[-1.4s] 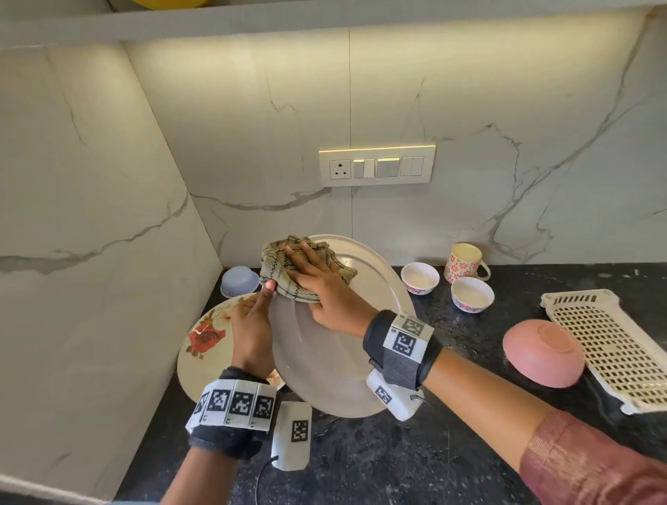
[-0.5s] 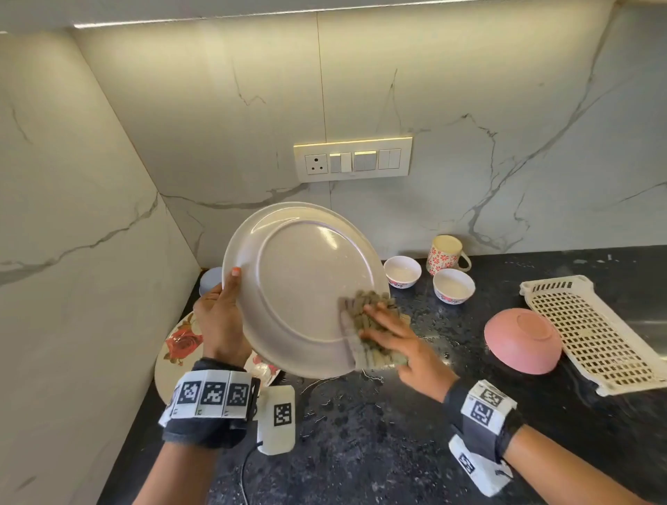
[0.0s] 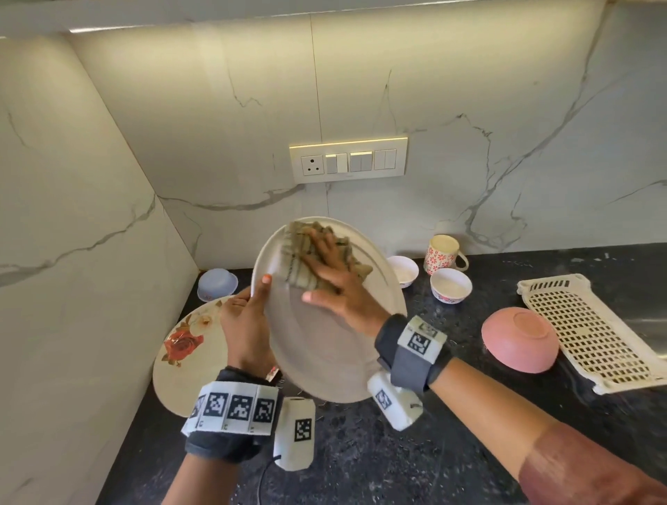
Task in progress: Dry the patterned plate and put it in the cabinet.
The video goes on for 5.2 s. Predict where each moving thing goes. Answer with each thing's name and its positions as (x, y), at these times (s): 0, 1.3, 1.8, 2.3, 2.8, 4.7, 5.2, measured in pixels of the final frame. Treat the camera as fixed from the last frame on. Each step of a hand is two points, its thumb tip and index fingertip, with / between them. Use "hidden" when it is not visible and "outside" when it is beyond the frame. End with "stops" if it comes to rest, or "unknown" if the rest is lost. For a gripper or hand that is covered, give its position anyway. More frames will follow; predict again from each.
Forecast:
white plate with pink roses and dotted rim: (328, 310) (302, 319) (272, 247) (297, 41) outside outside outside
checked dish cloth: (318, 255) (398, 366) stops
left hand: (266, 275)/(271, 304) (237, 292)/(247, 305) (218, 208)/(229, 233) (145, 91)/(96, 65) outside outside unknown
right hand: (302, 294)/(297, 248) (370, 292)/(372, 311) (313, 321)/(277, 244) outside outside outside outside

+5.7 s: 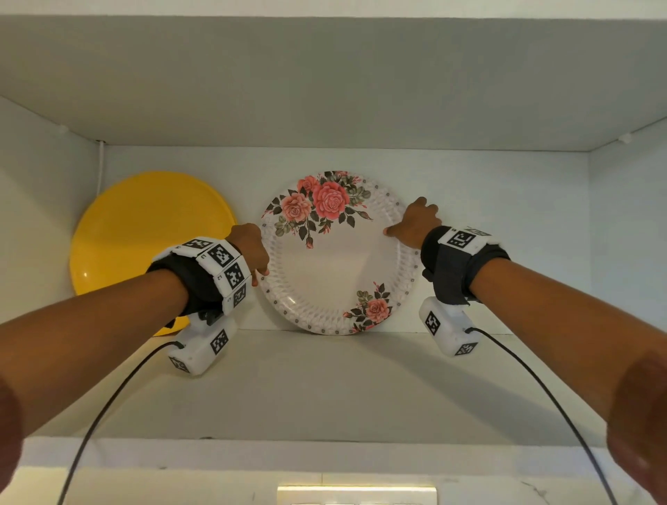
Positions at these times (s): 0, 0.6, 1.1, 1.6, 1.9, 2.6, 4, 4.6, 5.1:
left hand: (264, 276)/(258, 274) (281, 306)/(280, 309) outside unknown
right hand: (382, 230)/(419, 207) (382, 306)/(400, 310) outside outside outside outside outside unknown

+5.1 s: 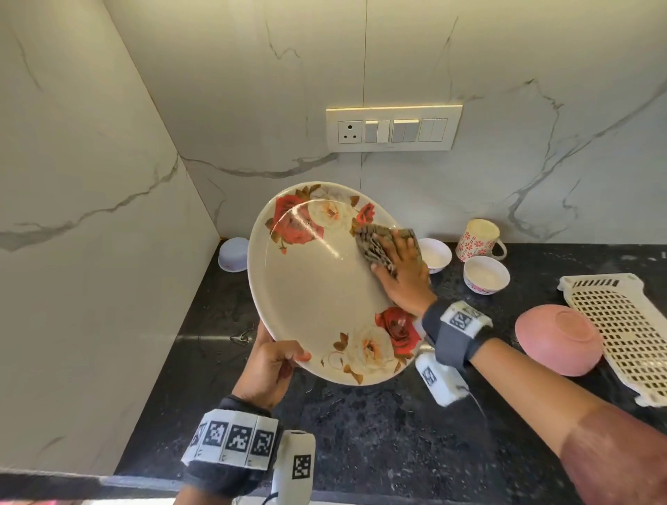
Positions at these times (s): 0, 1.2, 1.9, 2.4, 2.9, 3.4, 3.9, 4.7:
white plate with red and white roses: (336, 283) (355, 319) (315, 297) (340, 275) (355, 294) (344, 242) (344, 273) (336, 279)
checked dish cloth: (384, 248) (323, 189) (404, 278) (431, 293) (415, 225) (430, 288) (395, 335) (458, 250)
left hand: (303, 359)/(298, 295) (310, 364)/(291, 275) (261, 346)/(224, 260) (281, 319)/(252, 295) (296, 248)/(300, 247) (266, 233)/(269, 239) (313, 291)/(313, 280) (313, 310)/(302, 311)
right hand: (372, 262)/(380, 232) (318, 220)/(316, 182) (390, 277)/(394, 273) (422, 291)/(420, 279) (404, 228)/(400, 207) (418, 282)/(419, 274) (388, 320)/(379, 318) (473, 212)/(436, 223)

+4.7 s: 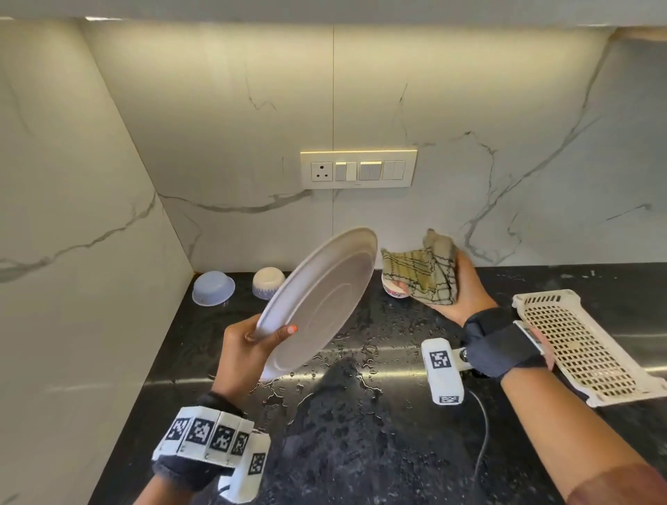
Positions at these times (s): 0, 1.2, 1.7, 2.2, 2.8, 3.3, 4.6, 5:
white plate with red and white roses: (317, 302) (306, 320) (263, 293) (295, 325) (307, 350) (305, 356) outside outside
checked dish cloth: (422, 271) (253, 287) (333, 326) (273, 255) (347, 300) (401, 390) hidden hidden
left hand: (297, 331)/(286, 335) (218, 281)/(248, 284) (166, 269)/(172, 311) (217, 281)/(223, 331) (267, 314)/(254, 368) (256, 319)/(255, 369) outside outside
right hand: (432, 238)/(402, 248) (251, 316)/(240, 282) (336, 332)/(330, 301) (259, 276)/(256, 239) (341, 288)/(347, 278) (377, 407)/(368, 355) outside outside

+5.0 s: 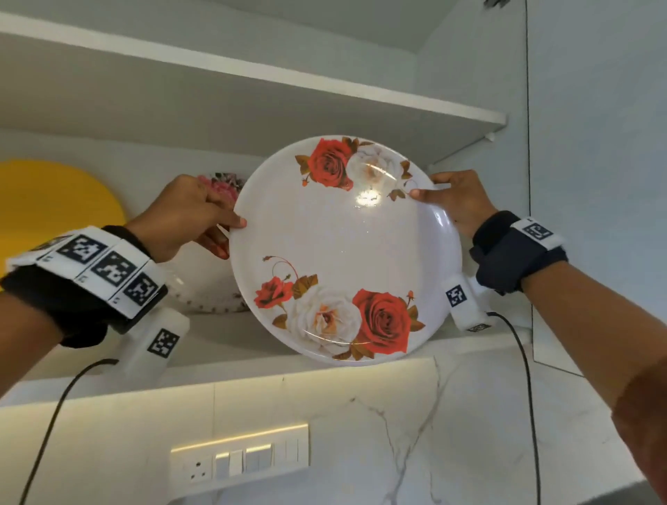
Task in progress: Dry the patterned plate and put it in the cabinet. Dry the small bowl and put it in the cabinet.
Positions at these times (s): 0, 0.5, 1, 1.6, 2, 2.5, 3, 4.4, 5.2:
white plate with red and white roses: (345, 250) (359, 228) (361, 243) (359, 245) (359, 245) (357, 243) (357, 243) hidden hidden
left hand: (246, 224)/(243, 224) (290, 217)/(284, 217) (303, 232)/(295, 231) (312, 232)/(299, 226) (313, 230)/(298, 220) (319, 223)/(308, 218) (306, 369)/(308, 373) outside outside
right hand: (407, 194)/(417, 189) (404, 187)/(416, 179) (397, 205)/(410, 199) (394, 208)/(407, 205) (394, 211)/(410, 201) (387, 225)/(398, 223) (340, 375)/(346, 372) outside outside

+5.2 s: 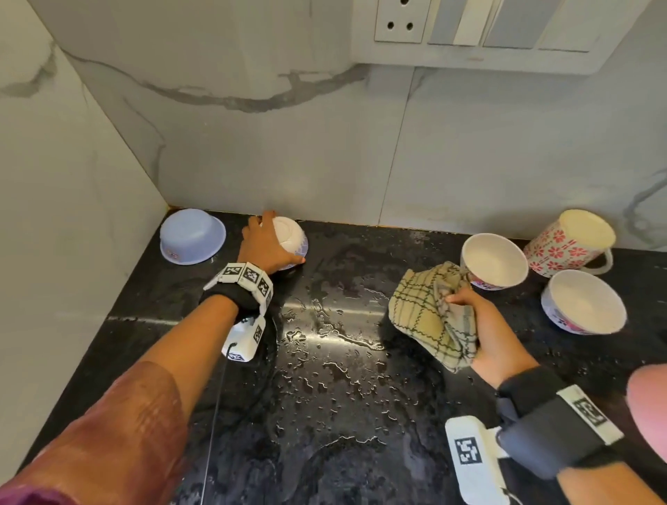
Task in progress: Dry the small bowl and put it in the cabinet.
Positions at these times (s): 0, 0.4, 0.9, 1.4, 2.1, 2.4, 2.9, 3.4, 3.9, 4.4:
checked dish cloth: (434, 312) (426, 301) (417, 462) (372, 495) (411, 471) outside outside (472, 403) outside (364, 445)
small white bowl with blue pattern: (289, 239) (310, 258) hidden hidden hidden hidden hidden hidden hidden hidden
left hand: (304, 259)/(272, 215) (314, 233)/(315, 226) (364, 455)/(349, 327) (307, 361)/(379, 364) outside outside/(367, 443) outside/(366, 490) outside outside outside
right hand: (444, 296)/(420, 284) (432, 285)/(411, 266) (343, 425)/(311, 407) outside/(325, 463) (440, 481)/(370, 462) outside outside (439, 467)/(439, 399) outside/(339, 434) (384, 374)/(374, 447)

